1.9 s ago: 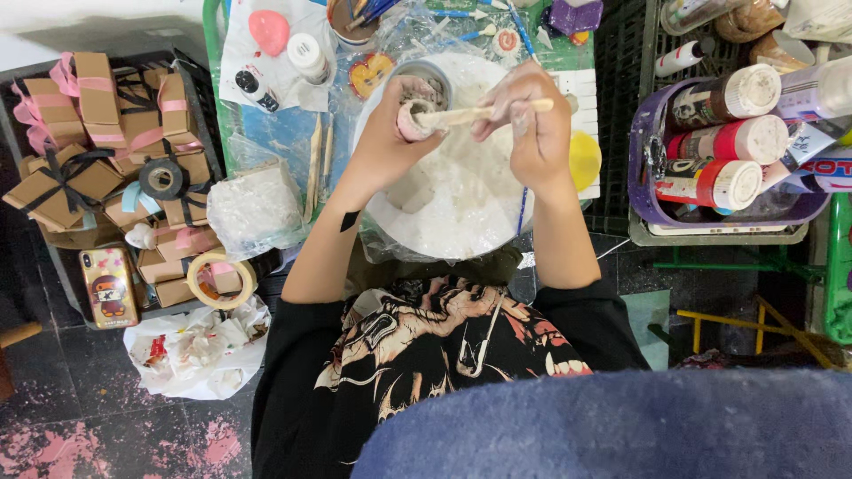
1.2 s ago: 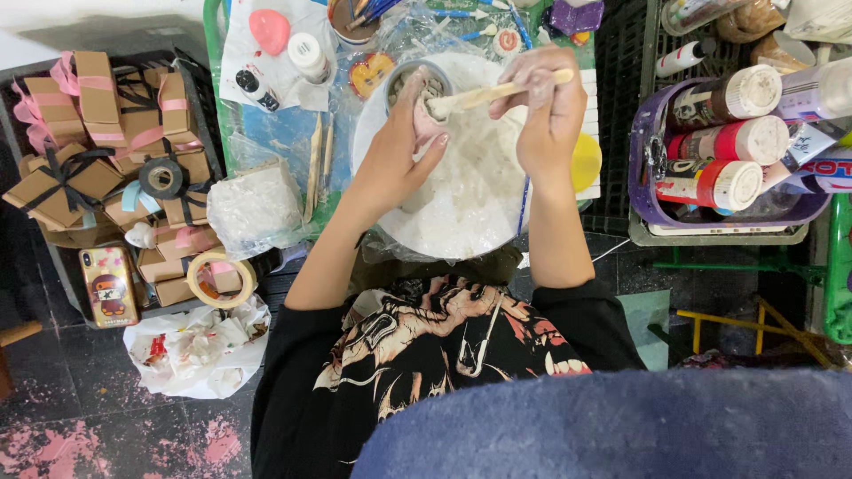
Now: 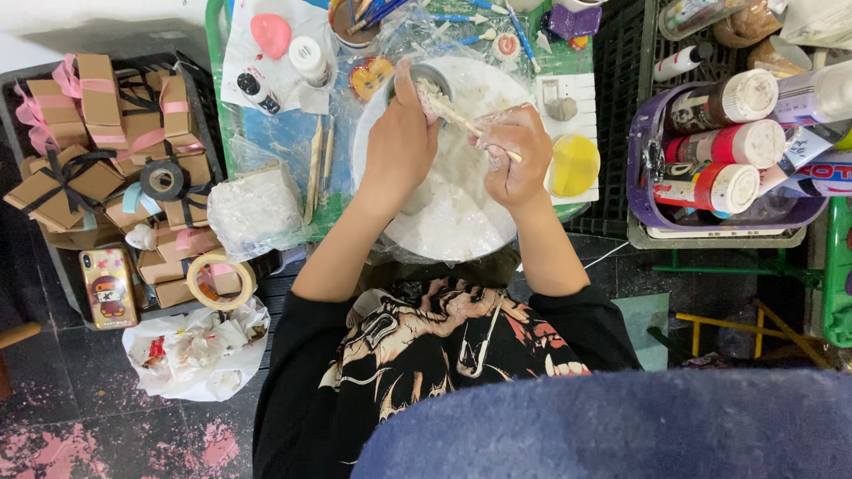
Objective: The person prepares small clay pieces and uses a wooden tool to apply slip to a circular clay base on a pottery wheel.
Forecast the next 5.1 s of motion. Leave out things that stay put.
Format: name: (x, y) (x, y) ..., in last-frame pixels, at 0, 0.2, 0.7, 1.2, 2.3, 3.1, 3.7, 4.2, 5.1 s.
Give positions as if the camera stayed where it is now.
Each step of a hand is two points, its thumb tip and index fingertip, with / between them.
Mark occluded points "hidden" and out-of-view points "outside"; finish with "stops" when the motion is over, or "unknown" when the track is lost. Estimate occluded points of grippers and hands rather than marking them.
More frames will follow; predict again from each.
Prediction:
small pink clay pot: (429, 101) (426, 101) (426, 101) (424, 94) (428, 117) (418, 103) (430, 117) (430, 123) (433, 138)
flat wooden clay tool: (473, 128) (472, 129) (478, 136) (532, 112) (481, 107) (514, 154) (483, 121) (484, 157) (521, 186)
left hand: (432, 119)/(399, 58) (429, 118)/(395, 58) (429, 115)/(395, 57) (429, 107)/(403, 45) (454, 132)/(446, 114) (439, 120)/(428, 96) (454, 128)/(436, 93) (444, 127)/(433, 99) (461, 151)/(443, 127)
right hand: (492, 138)/(487, 135) (495, 138)/(490, 133) (501, 152)/(493, 145) (597, 126)/(576, 117) (516, 129)/(511, 117) (542, 155)/(533, 161) (521, 126)/(510, 118) (515, 172)/(514, 171) (538, 203)/(534, 196)

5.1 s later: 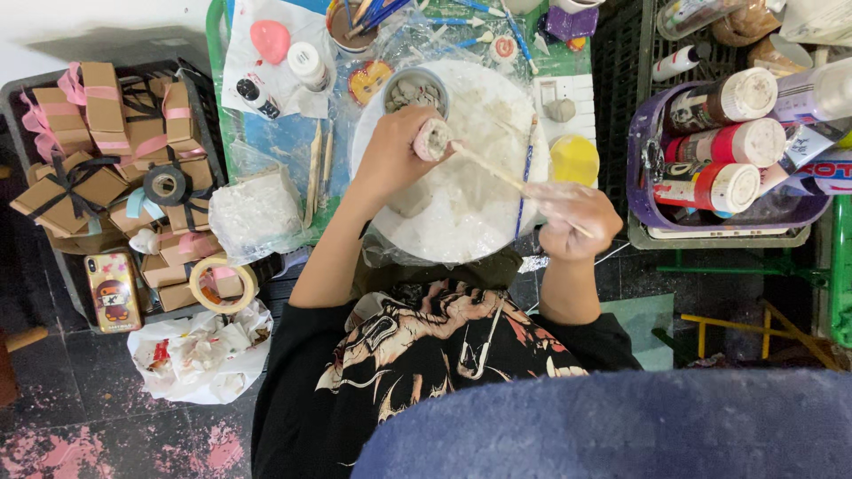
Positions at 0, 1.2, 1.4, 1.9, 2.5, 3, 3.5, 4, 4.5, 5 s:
small pink clay pot: (431, 140) (460, 158) (466, 156) (460, 153) (473, 165) (462, 163) (475, 165) (475, 164) (431, 145) (423, 151)
flat wooden clay tool: (519, 186) (529, 152) (531, 163) (535, 157) (530, 170) (529, 174) (549, 173) (521, 170) (555, 171) (486, 203)
left hand: (459, 152)/(441, 128) (458, 156)/(458, 148) (463, 150)/(463, 144) (479, 166)/(467, 137) (486, 180)/(482, 138) (485, 186)/(469, 162) (468, 183)/(481, 141) (470, 181)/(479, 139) (428, 170)/(426, 134) (422, 175)/(411, 137)
right hand: (537, 203)/(533, 196) (566, 141)/(552, 147) (575, 150)/(560, 155) (584, 148)/(570, 155) (553, 160)/(545, 158) (556, 174)/(549, 172) (593, 167)/(573, 172) (568, 164)/(558, 171) (578, 174)/(567, 180) (513, 228)/(500, 220)

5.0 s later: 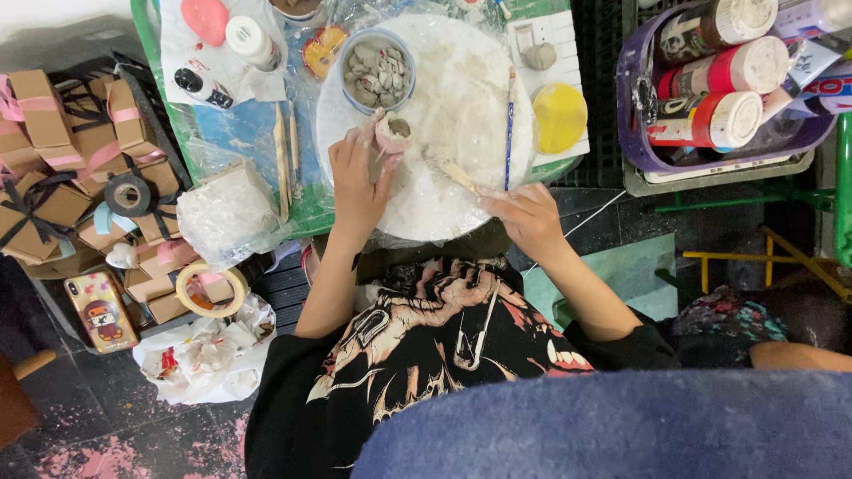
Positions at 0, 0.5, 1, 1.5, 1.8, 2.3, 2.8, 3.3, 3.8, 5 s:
small pink clay pot: (393, 134) (395, 136) (394, 154) (418, 169) (414, 171) (414, 152) (412, 147) (426, 149) (421, 147) (359, 151)
flat wooden clay tool: (469, 181) (483, 178) (475, 164) (464, 168) (464, 163) (467, 178) (497, 151) (474, 159) (482, 163) (466, 179)
left hand: (395, 160)/(376, 120) (398, 159)/(378, 120) (400, 171)/(381, 132) (435, 188)/(425, 145) (427, 180)/(427, 154) (411, 139)/(418, 111) (432, 155)/(425, 118) (417, 147)/(436, 96) (410, 157)/(432, 114) (370, 151)/(355, 114)
right hand: (500, 204)/(485, 198) (510, 188)/(504, 172) (517, 178)/(510, 169) (506, 177)/(476, 168) (509, 184)/(477, 168) (482, 189)/(477, 180) (521, 168)/(514, 158) (500, 177)/(497, 165) (501, 178)/(498, 166) (491, 201)/(484, 193)

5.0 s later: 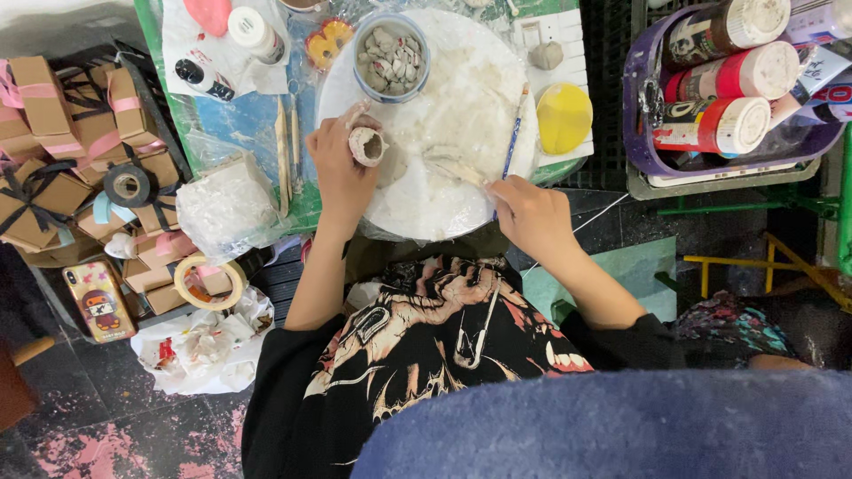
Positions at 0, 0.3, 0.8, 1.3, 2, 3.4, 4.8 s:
small pink clay pot: (366, 145) (364, 146) (364, 146) (365, 147) (370, 156) (412, 180) (412, 134)
flat wooden clay tool: (473, 177) (489, 187) (475, 161) (486, 162) (485, 158) (454, 172) (473, 147)
left hand: (376, 146)/(363, 107) (371, 147)/(361, 111) (373, 146)/(363, 110) (373, 146)/(365, 111) (387, 153)/(382, 123) (418, 192)/(421, 174) (413, 134)/(416, 115)
right hand: (497, 199)/(490, 191) (515, 202)/(515, 196) (493, 191)/(491, 179) (505, 182)/(511, 172) (521, 170)/(508, 163) (501, 182)/(471, 172) (501, 166)/(500, 156)

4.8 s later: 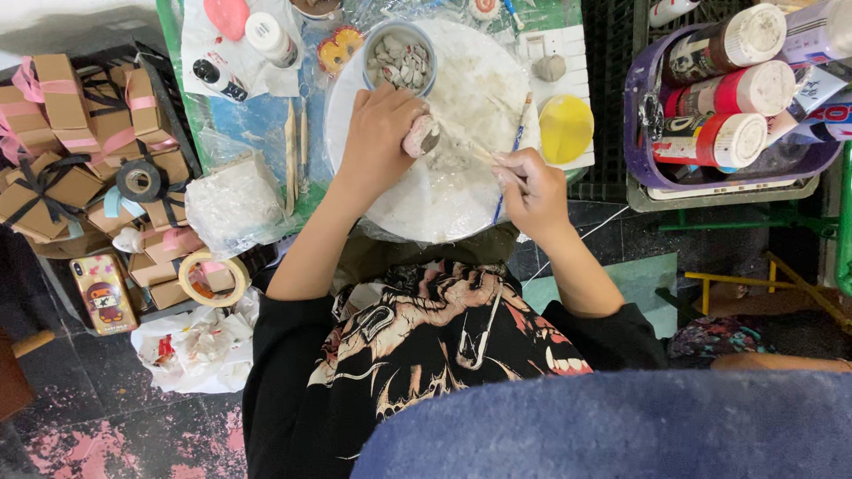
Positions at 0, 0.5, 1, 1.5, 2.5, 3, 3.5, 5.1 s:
small pink clay pot: (421, 136) (418, 127) (421, 117) (383, 120) (261, 123) (264, 125) (276, 124) (276, 124)
flat wooden clay tool: (479, 150) (477, 165) (477, 156) (494, 158) (499, 178) (482, 178) (495, 168) (512, 164)
round yellow sponge: (566, 129) (566, 129) (566, 129) (566, 129) (566, 129) (566, 129) (566, 129) (593, 118)
left hand: (422, 136)/(426, 118) (418, 130)/(424, 111) (427, 126)/(429, 103) (403, 128)/(374, 90) (284, 125)/(251, 105) (292, 139)/(227, 102) (418, 189)/(398, 154) (435, 183)/(422, 156)
right hand: (506, 170)/(506, 160) (506, 179)/(506, 169) (501, 176)/(502, 168) (512, 178)/(514, 171) (522, 198)/(533, 194) (504, 209)/(502, 206) (512, 187)/(519, 182) (591, 130)/(619, 92)

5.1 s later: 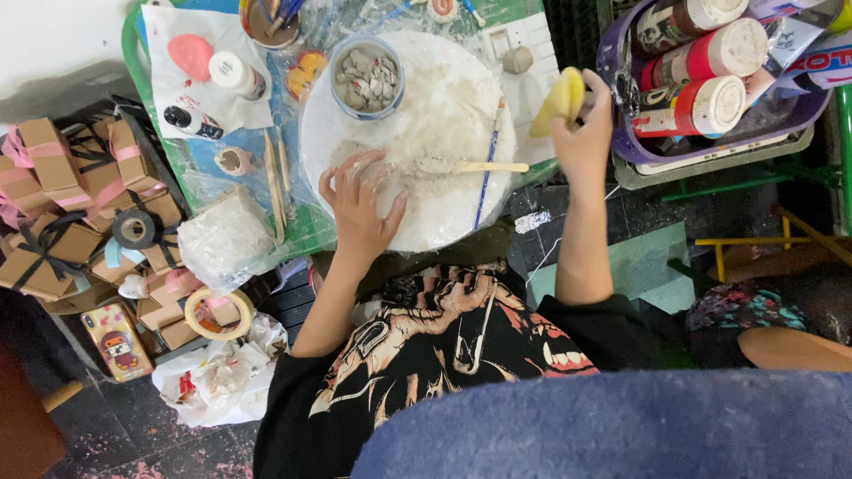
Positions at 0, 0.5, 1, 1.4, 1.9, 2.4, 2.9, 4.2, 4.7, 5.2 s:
round yellow sponge: (559, 102) (540, 59) (515, 3) (446, 127) (446, 128) (455, 138) (507, 74) (554, 92) (401, 38) (372, 17)
left hand: (406, 192)/(388, 167) (396, 193)/(376, 167) (374, 186)/(354, 163) (365, 181)/(351, 157) stops
right hand: (559, 115)/(581, 73) outside (512, 9)/outside (452, 138)/(430, 113) (452, 128)/(435, 125) (452, 130)/(440, 136) (510, 96)/(513, 54) (543, 111)/(570, 66) (407, 3)/(412, 12) (344, 4)/(363, 30)

